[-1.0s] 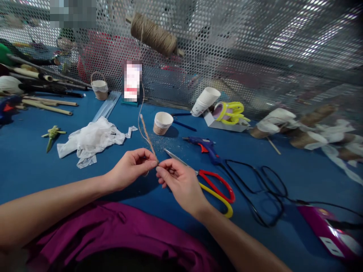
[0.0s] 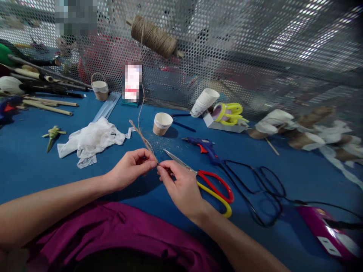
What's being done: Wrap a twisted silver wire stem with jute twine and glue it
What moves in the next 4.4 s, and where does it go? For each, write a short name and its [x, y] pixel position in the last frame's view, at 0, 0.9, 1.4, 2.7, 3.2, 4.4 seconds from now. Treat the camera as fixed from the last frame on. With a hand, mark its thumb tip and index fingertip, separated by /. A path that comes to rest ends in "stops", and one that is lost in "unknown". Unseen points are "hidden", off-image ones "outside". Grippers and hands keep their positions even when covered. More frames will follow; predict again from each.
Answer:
twine-wrapped wire stem: [145, 142] [144, 143] [150, 142] stops

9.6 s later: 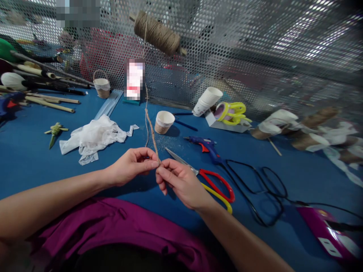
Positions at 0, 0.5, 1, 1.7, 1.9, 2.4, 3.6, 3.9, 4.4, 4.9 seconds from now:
jute twine strand: [146, 105] [146, 106] [147, 107] [150, 107] [139, 110] [139, 110] [142, 108] [143, 108] stops

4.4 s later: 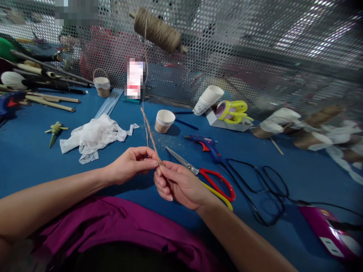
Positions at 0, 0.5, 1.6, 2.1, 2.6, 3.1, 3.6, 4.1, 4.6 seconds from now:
left hand: [160, 163]/[155, 163] [160, 164]/[156, 164] [159, 156]/[155, 158] [160, 156]/[154, 158] [160, 158]/[156, 159] [159, 155]/[154, 157] [159, 158]/[155, 160] stops
right hand: [159, 166]/[162, 176] [160, 166]/[164, 176] [159, 160]/[159, 167] [159, 160]/[160, 167] [159, 162]/[161, 170] [157, 162]/[159, 166] stops

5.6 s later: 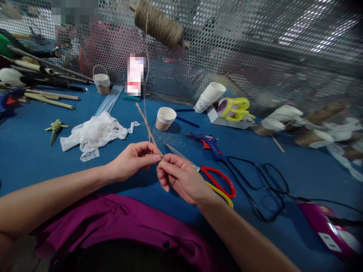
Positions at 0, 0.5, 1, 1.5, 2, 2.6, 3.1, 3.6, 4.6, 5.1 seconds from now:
twine-wrapped wire stem: [149, 131] [146, 132] [150, 129] [144, 135] [149, 133] [150, 131] [152, 130] [150, 131] [142, 140] [139, 147]

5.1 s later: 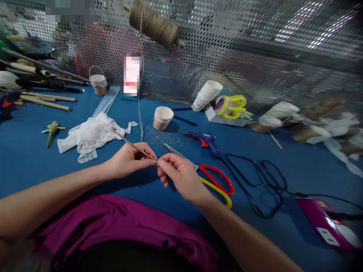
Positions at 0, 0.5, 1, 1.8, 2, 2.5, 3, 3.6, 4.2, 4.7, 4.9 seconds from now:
twine-wrapped wire stem: [136, 147] [139, 148] [140, 142] [123, 142] [125, 144] [126, 145] [125, 146] [125, 145] [125, 143] stops
blue hot glue gun: [205, 139] [205, 139] [207, 139] [197, 159] [193, 162] stops
left hand: [156, 162]/[155, 162] [153, 155]/[149, 156] [156, 150]/[152, 150] [148, 143]/[147, 145] stops
right hand: [158, 160]/[159, 167] [198, 134]/[196, 137] [208, 149]/[211, 145] [181, 169]/[180, 173] [179, 172]/[176, 172] [177, 172]/[175, 169] [176, 173]/[176, 175] [177, 173]/[176, 177] [177, 172]/[180, 180] [180, 174]/[179, 179] [180, 173]/[179, 179]

